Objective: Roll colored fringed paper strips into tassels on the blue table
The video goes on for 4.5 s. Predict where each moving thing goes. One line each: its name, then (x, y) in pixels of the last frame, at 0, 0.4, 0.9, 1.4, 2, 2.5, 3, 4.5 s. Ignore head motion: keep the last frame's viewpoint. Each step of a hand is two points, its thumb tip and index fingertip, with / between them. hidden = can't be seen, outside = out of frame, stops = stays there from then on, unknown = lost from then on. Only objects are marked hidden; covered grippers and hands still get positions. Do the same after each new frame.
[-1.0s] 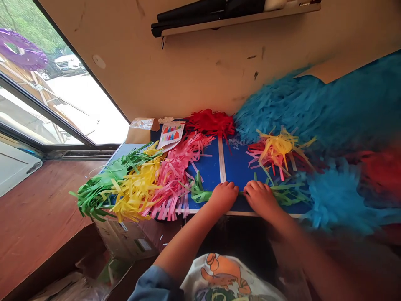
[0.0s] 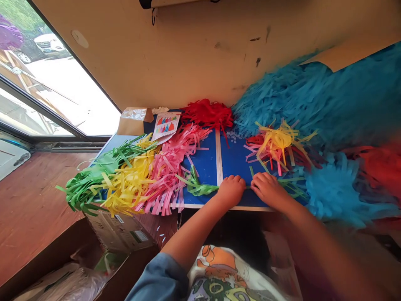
green fringed paper strip: (248, 186) (247, 186) (241, 187) (237, 187) (232, 188) (224, 187) (221, 184) (231, 184)
left hand: (244, 187)/(242, 186) (244, 186)/(239, 185) (229, 188)/(226, 188) (221, 186)/(208, 181) (226, 188)/(224, 187) (217, 188)/(215, 187) (218, 188)/(216, 186) (222, 187)/(220, 187)
right hand: (253, 186)/(252, 187) (252, 183)/(254, 187) (252, 184)/(261, 184) (252, 185)/(261, 183) (239, 184)/(239, 184) (230, 184)/(231, 186) (222, 184)/(222, 187) (238, 183)/(238, 187)

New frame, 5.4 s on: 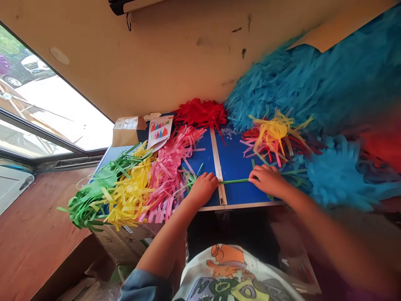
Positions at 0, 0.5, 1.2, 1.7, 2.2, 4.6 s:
green fringed paper strip: (237, 181) (239, 180) (243, 180) (237, 180) (240, 176) (189, 185)
left hand: (219, 184)/(216, 184) (215, 183)/(215, 183) (220, 182)/(206, 177) (219, 182)/(206, 176) (218, 181)/(206, 176) (229, 187)/(229, 187)
right hand: (252, 178)/(253, 181) (259, 176)/(259, 180) (254, 171)/(259, 169) (213, 203)/(214, 188) (224, 194)/(229, 178) unknown

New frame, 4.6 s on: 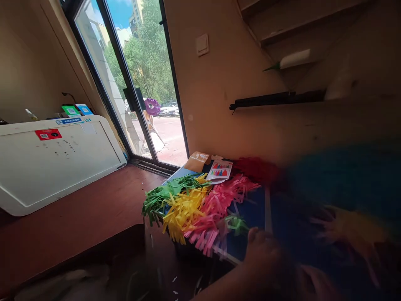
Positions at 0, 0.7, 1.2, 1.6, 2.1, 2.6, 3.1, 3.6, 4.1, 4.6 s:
green fringed paper strip: (238, 225) (294, 292) (295, 273) (296, 276) (298, 277) outside outside outside outside outside
left hand: (285, 254)/(283, 255) (290, 263)/(302, 268) (288, 265)/(299, 266) (288, 261)/(301, 267) (292, 266)/(305, 262) (299, 269)/(308, 266) outside/(324, 295) outside outside/(306, 300) (291, 284)/(292, 294)

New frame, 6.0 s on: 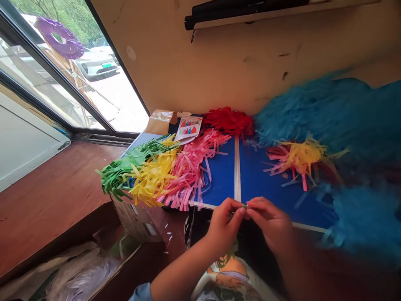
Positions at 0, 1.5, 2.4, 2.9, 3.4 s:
green fringed paper strip: (237, 230) (246, 223) (252, 231) (341, 129) (326, 152)
left hand: (244, 208)/(244, 212) (245, 224)/(249, 227) (246, 241)/(247, 226) (230, 230)/(227, 215) (224, 223)/(222, 212)
right hand: (248, 210)/(247, 208) (248, 223)/(248, 222) (277, 219)/(274, 223) (354, 167)/(349, 166) (307, 193)/(306, 192)

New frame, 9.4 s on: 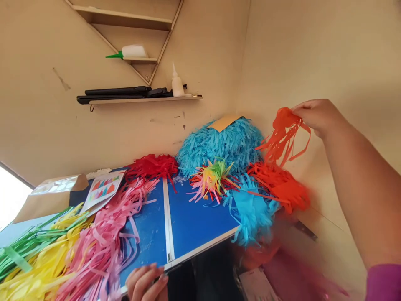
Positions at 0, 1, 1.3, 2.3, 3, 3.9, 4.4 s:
orange-red fringed paper strip: (285, 127) (151, 175) (169, 231) (172, 240) (177, 244) (171, 242) (170, 244)
right hand: (291, 113)/(289, 114) (163, 193)/(161, 188) (181, 244)/(177, 246) (181, 270)/(177, 249) (187, 257)/(188, 260) (179, 260)/(176, 253) (177, 265)/(174, 261)

